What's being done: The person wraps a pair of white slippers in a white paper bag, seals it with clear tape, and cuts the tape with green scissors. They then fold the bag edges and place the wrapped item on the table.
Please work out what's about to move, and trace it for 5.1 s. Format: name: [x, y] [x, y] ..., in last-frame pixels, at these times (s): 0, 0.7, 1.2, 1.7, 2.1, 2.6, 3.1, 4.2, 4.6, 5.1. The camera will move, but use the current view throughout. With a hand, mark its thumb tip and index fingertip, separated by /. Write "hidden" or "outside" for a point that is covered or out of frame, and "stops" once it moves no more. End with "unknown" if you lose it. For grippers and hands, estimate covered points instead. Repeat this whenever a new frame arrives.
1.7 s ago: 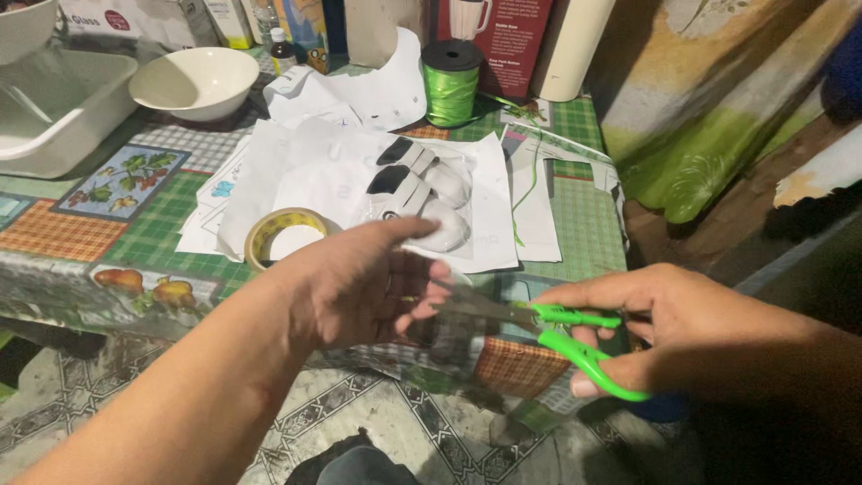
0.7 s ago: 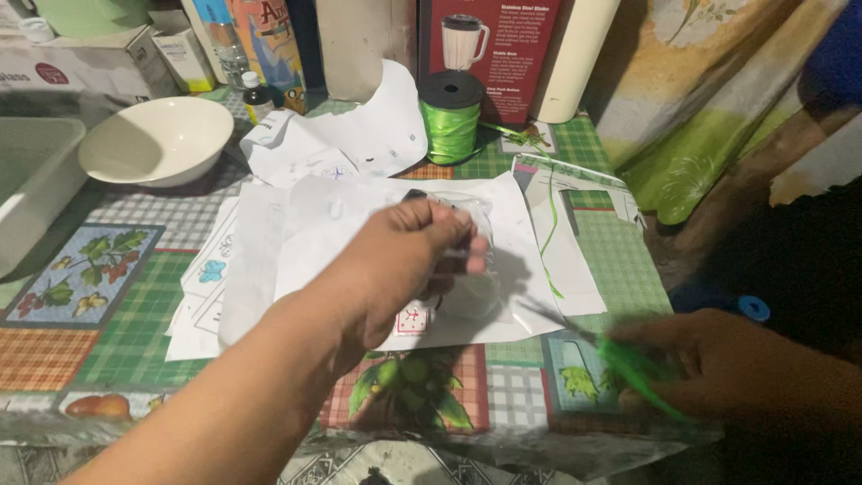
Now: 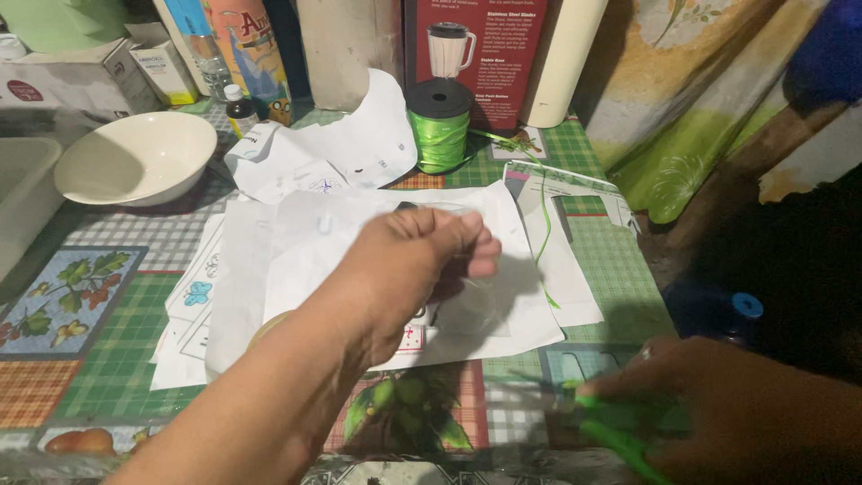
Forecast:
green scissors: [593, 404] [588, 334] stops
roll of clear tape: [273, 326] [273, 326] [320, 359] [189, 352] [173, 347] stops
pair of white slippers in plastic: [451, 290] [451, 290] [451, 290] [367, 261] [363, 251] [398, 235] [403, 230] stops
white wrapping paper with blue letters: [404, 276] [404, 276] [404, 276] [404, 276] [404, 272] [423, 272] [440, 271] [423, 269] [416, 266] [414, 270]
left hand: [476, 226]/[488, 250] [460, 288]/[470, 246] [261, 327]/[284, 315] [143, 309]/[153, 270] [279, 271]/[271, 283] [352, 204]/[346, 204] [415, 243]/[399, 197] [452, 254]/[435, 219] [444, 268]/[430, 223] [440, 270]/[430, 220]
right hand: [625, 446]/[587, 393] [514, 264]/[507, 286] [434, 237]/[493, 153] [380, 328]/[371, 191] [377, 327]/[390, 179] [413, 281]/[432, 161] [455, 250]/[487, 155] [458, 242]/[468, 176] [444, 168]/[440, 163] [429, 193]/[428, 193]

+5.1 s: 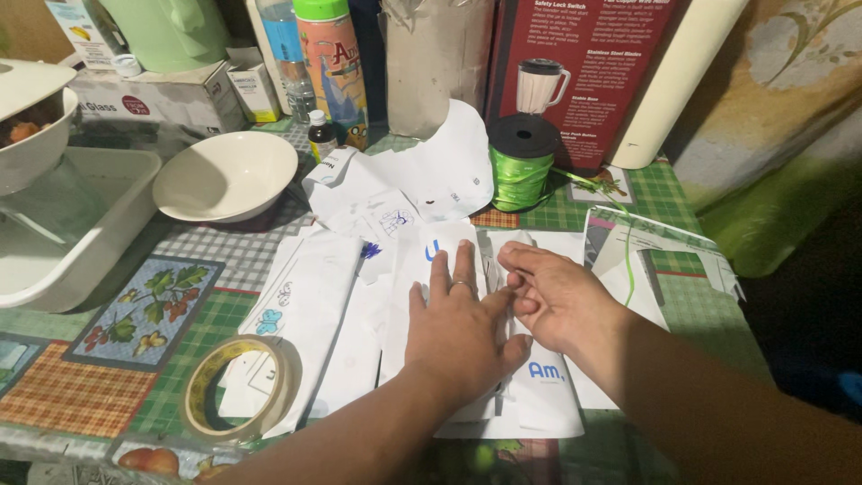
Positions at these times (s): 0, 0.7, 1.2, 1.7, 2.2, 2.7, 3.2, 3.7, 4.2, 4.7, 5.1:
strip of clear tape: hidden hidden hidden hidden hidden hidden [503, 338] [518, 302] [512, 323] [498, 327] [491, 336]
left hand: [518, 348]/[507, 285] [517, 347]/[501, 289] [518, 345]/[505, 287] [522, 348]/[515, 288] [533, 342]/[516, 288] [455, 324]/[461, 291] [467, 269]/[472, 321] [502, 280]/[499, 313] [493, 313]/[469, 318] [479, 318]/[459, 316] [477, 331]/[428, 304]
right hand: [506, 252]/[504, 251] [502, 270]/[504, 267] [530, 279]/[554, 262] outside/[634, 474] outside outside [547, 306]/[542, 286] [552, 296]/[547, 273] [534, 321]/[543, 303] [517, 338]/[537, 313] [510, 349]/[550, 323]

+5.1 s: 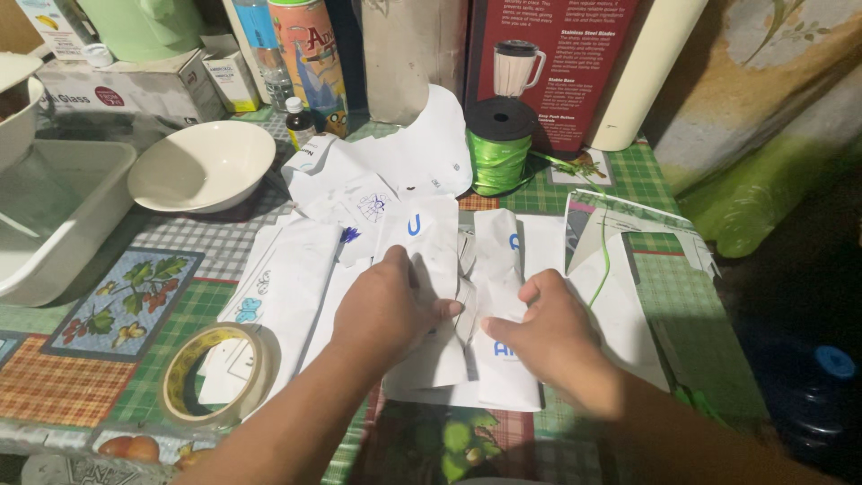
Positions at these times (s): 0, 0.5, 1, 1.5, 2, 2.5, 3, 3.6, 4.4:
pair of white slippers in plastic: [466, 303] [466, 303] [444, 290] [583, 260] hidden hidden hidden hidden hidden
white wrapping paper with blue letters: [461, 307] [461, 309] [449, 307] [588, 274] [613, 337] stops
white sheet with printed diagrams: hidden [364, 306] [344, 315] [388, 233] [450, 218] [586, 203] [664, 154] [455, 115] [457, 223]
white sheet with gray print: hidden hidden hidden hidden hidden [453, 294] [453, 294] [453, 294] [486, 72]
left hand: [454, 310]/[405, 285] [376, 248]/[363, 252] [387, 245]/[378, 245] [351, 174]/[318, 195] [425, 115]/[452, 137] [335, 216]/[249, 166] [440, 208]/[487, 142] [417, 202]/[420, 226] [551, 241]/[511, 229]
right hand: [487, 327]/[526, 301] [568, 301]/[585, 287] [479, 282]/[488, 295] [626, 248]/[599, 258] [441, 166]/[491, 190] [626, 153]/[586, 163] [753, 85]/[716, 93] [620, 172]/[630, 142] [515, 183]/[533, 205]

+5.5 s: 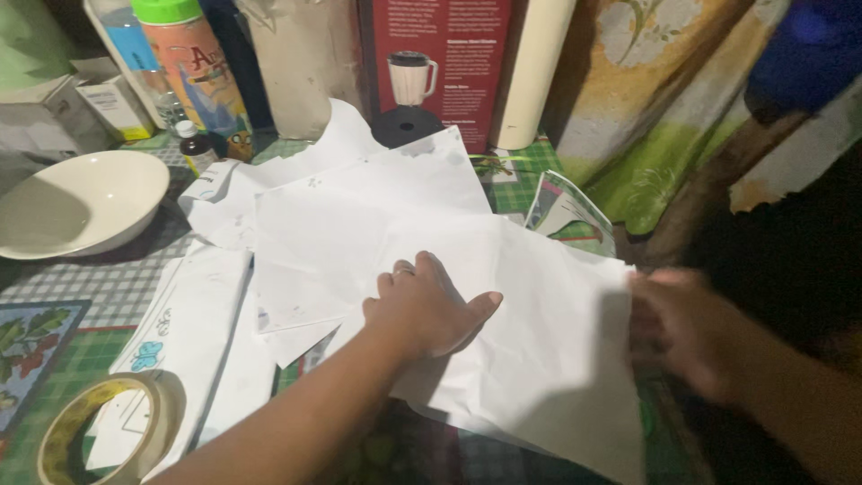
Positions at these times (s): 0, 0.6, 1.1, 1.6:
white wrapping paper with blue letters: hidden hidden [381, 215] [346, 295]
white sheet with gray print: [519, 337] [510, 328] [220, 161] [272, 303]
left hand: [496, 301]/[418, 258] [503, 286]/[440, 265] [351, 150]/[415, 129] [271, 250]/[314, 263]
right hand: [629, 282]/[640, 287] [564, 278]/[559, 274] [412, 199]/[399, 151] [383, 287]/[429, 245]

